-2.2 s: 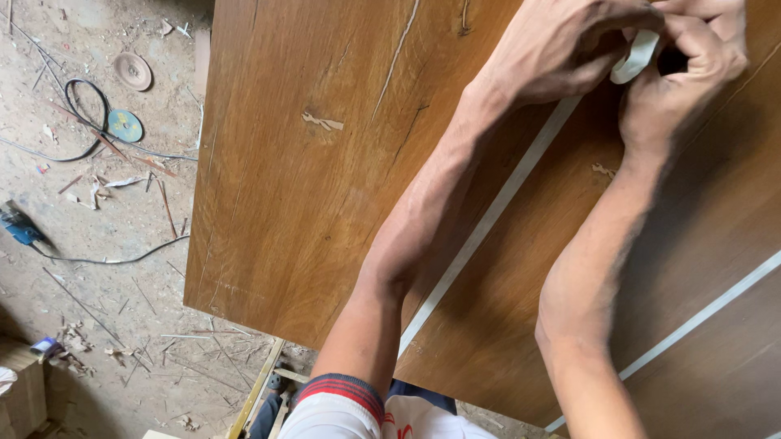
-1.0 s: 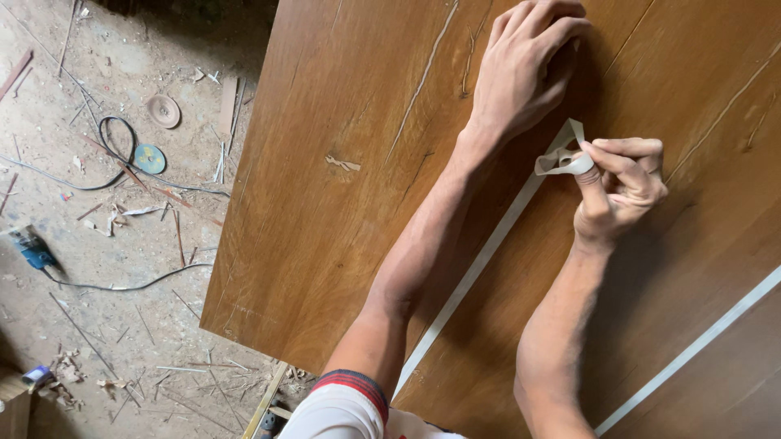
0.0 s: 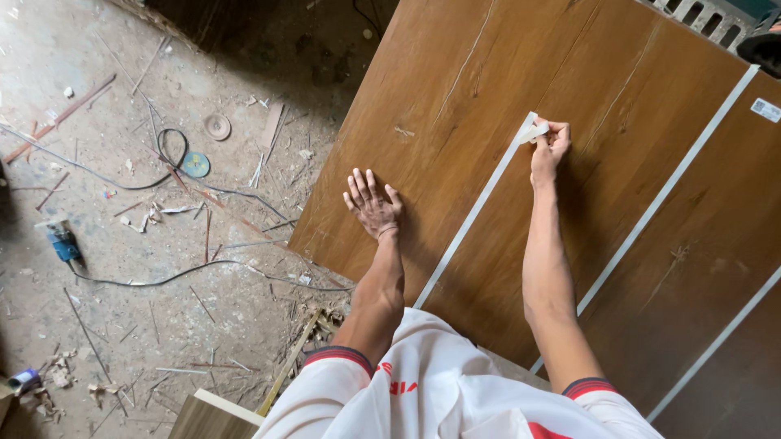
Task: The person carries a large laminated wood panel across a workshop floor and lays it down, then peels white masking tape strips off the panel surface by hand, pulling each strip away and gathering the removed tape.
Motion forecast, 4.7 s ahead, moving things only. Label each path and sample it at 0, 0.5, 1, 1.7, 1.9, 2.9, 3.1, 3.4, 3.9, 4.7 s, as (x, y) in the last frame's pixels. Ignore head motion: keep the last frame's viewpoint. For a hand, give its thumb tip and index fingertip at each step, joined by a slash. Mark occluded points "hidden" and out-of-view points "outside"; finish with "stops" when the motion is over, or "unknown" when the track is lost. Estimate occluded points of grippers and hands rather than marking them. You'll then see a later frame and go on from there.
white masking tape strip: (515, 146) (517, 161) (502, 167) (485, 183) (483, 184) (466, 215) (466, 220) (458, 231) (462, 230) (481, 211)
left hand: (389, 184)/(367, 167) (391, 191)/(370, 173) (381, 191)/(361, 173) (381, 180)/(360, 163) (384, 179)/(361, 159) (388, 176)/(363, 155) (397, 180)/(378, 154) (400, 187)/(381, 159) (404, 210)/(385, 196) (410, 208)/(391, 199)
right hand: (540, 121)/(544, 122) (535, 139)/(538, 137) (519, 155)/(522, 157) (495, 177)/(497, 180) (495, 184)/(496, 182) (477, 215)/(479, 216) (476, 220)/(479, 216) (465, 243)/(469, 231) (454, 271)/(457, 261) (532, 138)/(531, 138)

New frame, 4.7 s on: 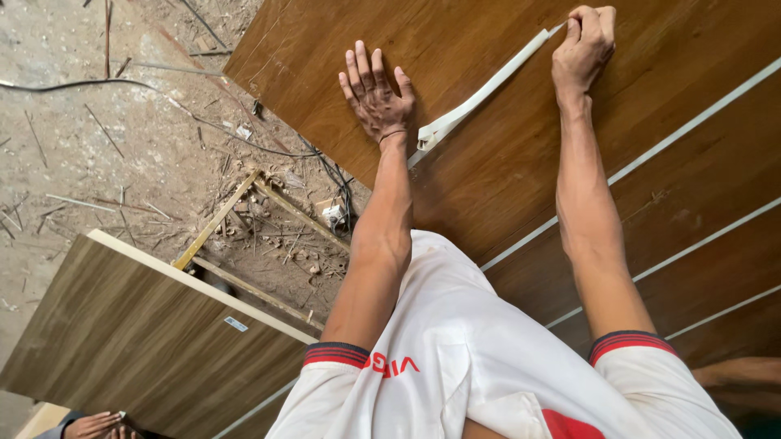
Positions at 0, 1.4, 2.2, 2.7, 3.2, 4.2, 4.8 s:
white masking tape strip: (476, 100) (474, 82) (480, 76) hidden hidden (471, 101) (474, 97)
left hand: (396, 70)/(375, 49) (404, 47)/(377, 21) (403, 46)/(376, 20) (405, 43)/(380, 19) (401, 44)/(377, 21) (406, 60)/(382, 38) (407, 59)/(383, 36)
right hand: (573, 19)/(572, 18) outside outside unknown

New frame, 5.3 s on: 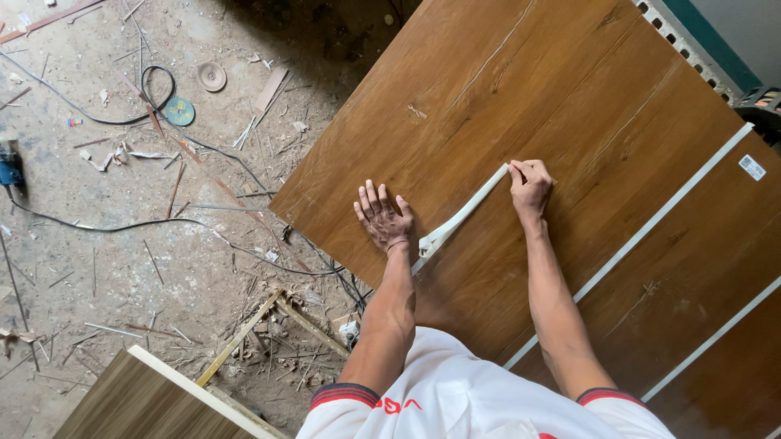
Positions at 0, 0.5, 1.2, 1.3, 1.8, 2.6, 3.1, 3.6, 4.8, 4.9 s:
white masking tape strip: (459, 217) (459, 213) (465, 203) (464, 200) (469, 207) (464, 205) (463, 211) (456, 217) (450, 231) (449, 231)
left hand: (400, 197)/(381, 184) (400, 198)/(381, 185) (399, 196)/(380, 182) (400, 195)/(380, 181) (400, 204)/(382, 190) (398, 195)/(379, 179) (445, 197)/(452, 167) unknown
right hand: (510, 166)/(514, 161) (508, 168)/(512, 169) (505, 168)/(508, 168) (504, 170)/(507, 170) (500, 190)/(505, 191) (486, 203)/(491, 205) (479, 210)/(484, 212) (472, 223)/(475, 225) (455, 227)/(487, 211) (457, 216)/(483, 196)

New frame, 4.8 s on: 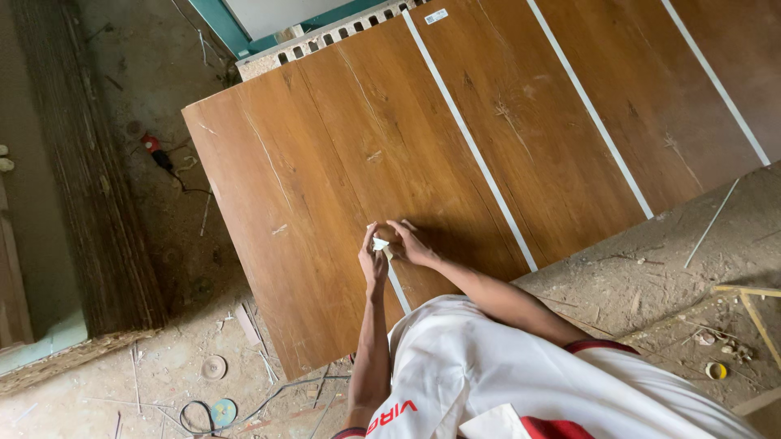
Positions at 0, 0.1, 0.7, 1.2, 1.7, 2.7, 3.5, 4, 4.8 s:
white masking tape strip: (382, 248) (381, 248) (386, 255) (383, 254) (390, 257) (401, 265) (406, 280) (416, 303) (420, 327)
left hand: (376, 240)/(377, 217) (377, 233)/(375, 220) (381, 237)/(379, 226) (394, 260)/(356, 245) (402, 271)/(376, 247) (401, 272)/(401, 259) (406, 289)/(406, 277) (419, 312)/(419, 298) (422, 338)/(424, 321)
right hand: (381, 242)/(378, 213) (370, 238)/(363, 211) (367, 234)/(362, 231) (379, 235)/(373, 234) (393, 243)/(385, 242) (407, 264)/(400, 240) (395, 269)/(388, 263) (431, 278)/(426, 266) (440, 284)/(437, 273)

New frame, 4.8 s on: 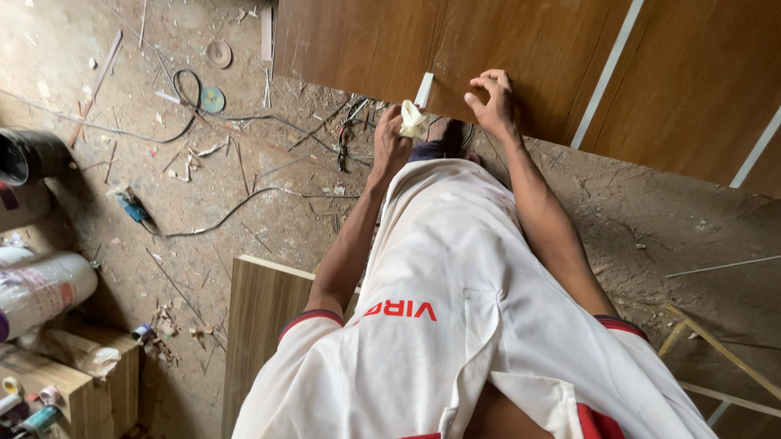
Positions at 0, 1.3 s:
white masking tape strip: (415, 115) (379, 149)
left hand: (409, 126)/(422, 112) (376, 153)/(388, 147)
right hand: (465, 96)/(472, 83) (518, 132)/(553, 115)

